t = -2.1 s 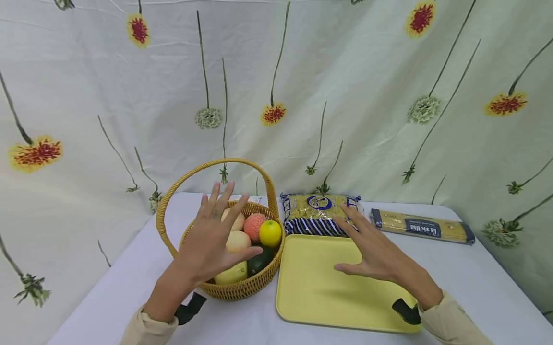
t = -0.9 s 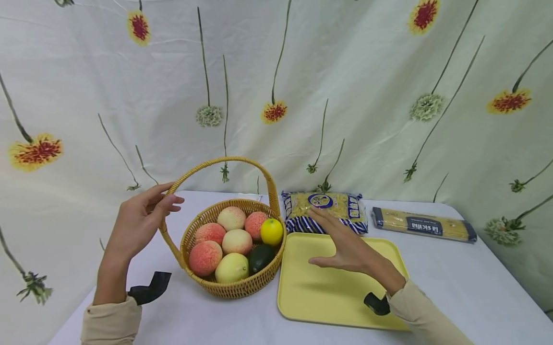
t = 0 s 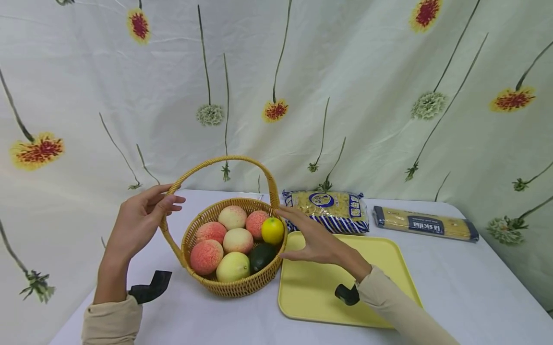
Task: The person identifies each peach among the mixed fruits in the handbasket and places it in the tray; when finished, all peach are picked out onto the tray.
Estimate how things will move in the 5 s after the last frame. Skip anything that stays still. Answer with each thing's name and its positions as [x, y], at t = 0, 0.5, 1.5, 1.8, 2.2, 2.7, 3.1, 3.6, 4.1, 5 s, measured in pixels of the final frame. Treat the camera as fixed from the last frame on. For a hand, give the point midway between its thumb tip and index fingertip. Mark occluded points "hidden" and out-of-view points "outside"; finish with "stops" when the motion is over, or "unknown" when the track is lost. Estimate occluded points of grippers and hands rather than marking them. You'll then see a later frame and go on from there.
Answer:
right hand: [266, 232] [249, 228] [222, 221] [219, 221] [218, 225] [219, 231] [217, 236] [222, 239] stops

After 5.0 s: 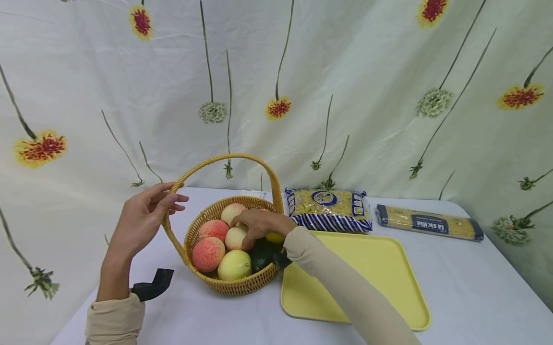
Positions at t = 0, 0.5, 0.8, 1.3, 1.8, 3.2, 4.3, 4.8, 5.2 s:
pale peach with pink blush: [238, 239] [237, 237] [237, 235] [237, 232] [239, 226] [249, 230] [259, 243] [266, 247] [271, 248]
right hand: [226, 237] [225, 233] [225, 231] [223, 226] [224, 219] [236, 224] [244, 238] [250, 241] [256, 241]

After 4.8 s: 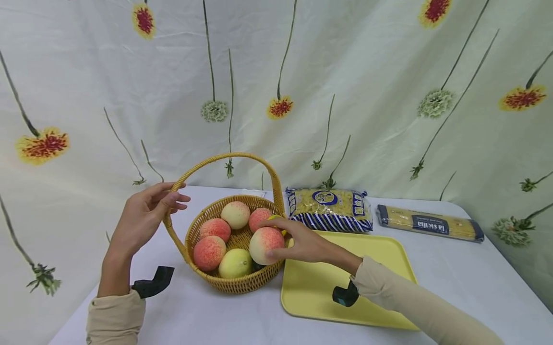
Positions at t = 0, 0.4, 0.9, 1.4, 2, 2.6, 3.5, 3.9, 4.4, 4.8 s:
pale peach with pink blush: [267, 245] [272, 246] [280, 249] [292, 247] [298, 250] [302, 249] [306, 244] stops
right hand: [251, 239] [257, 240] [263, 242] [276, 241] [284, 244] [288, 243] [293, 237] stops

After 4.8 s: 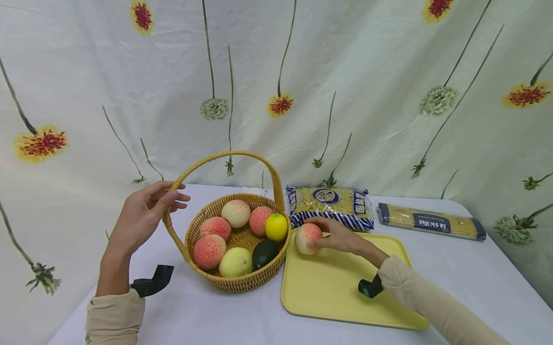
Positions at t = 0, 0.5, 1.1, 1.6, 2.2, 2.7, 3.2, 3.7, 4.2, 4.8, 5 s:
right hand: [296, 232] [297, 230] [296, 233] [294, 234] [294, 236] [294, 235] [293, 226] [279, 212] [246, 220] [219, 227] [214, 229]

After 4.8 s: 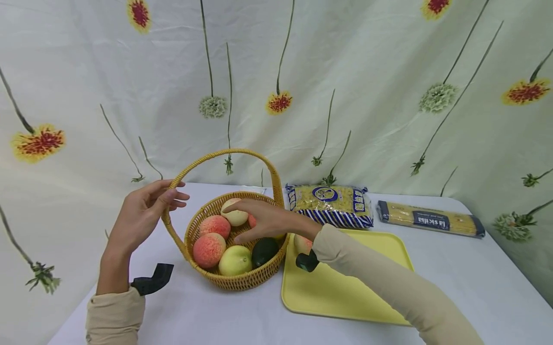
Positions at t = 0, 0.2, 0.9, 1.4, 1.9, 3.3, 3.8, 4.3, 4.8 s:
right hand: [218, 226] [213, 228] [197, 231] [195, 234] [195, 240] stops

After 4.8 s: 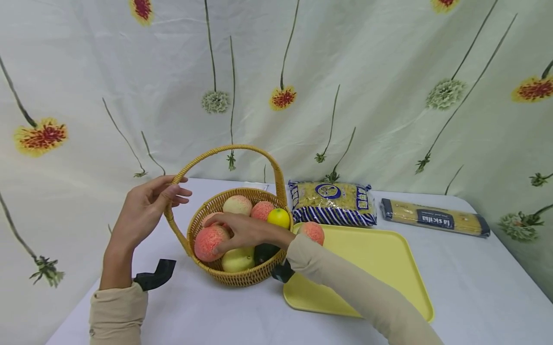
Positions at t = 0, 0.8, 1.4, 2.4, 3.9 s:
reddish-pink peach: [212, 242] [220, 238] [231, 234] [240, 233] [264, 236]
right hand: [199, 239] [205, 232] [217, 231] [226, 230] [248, 233]

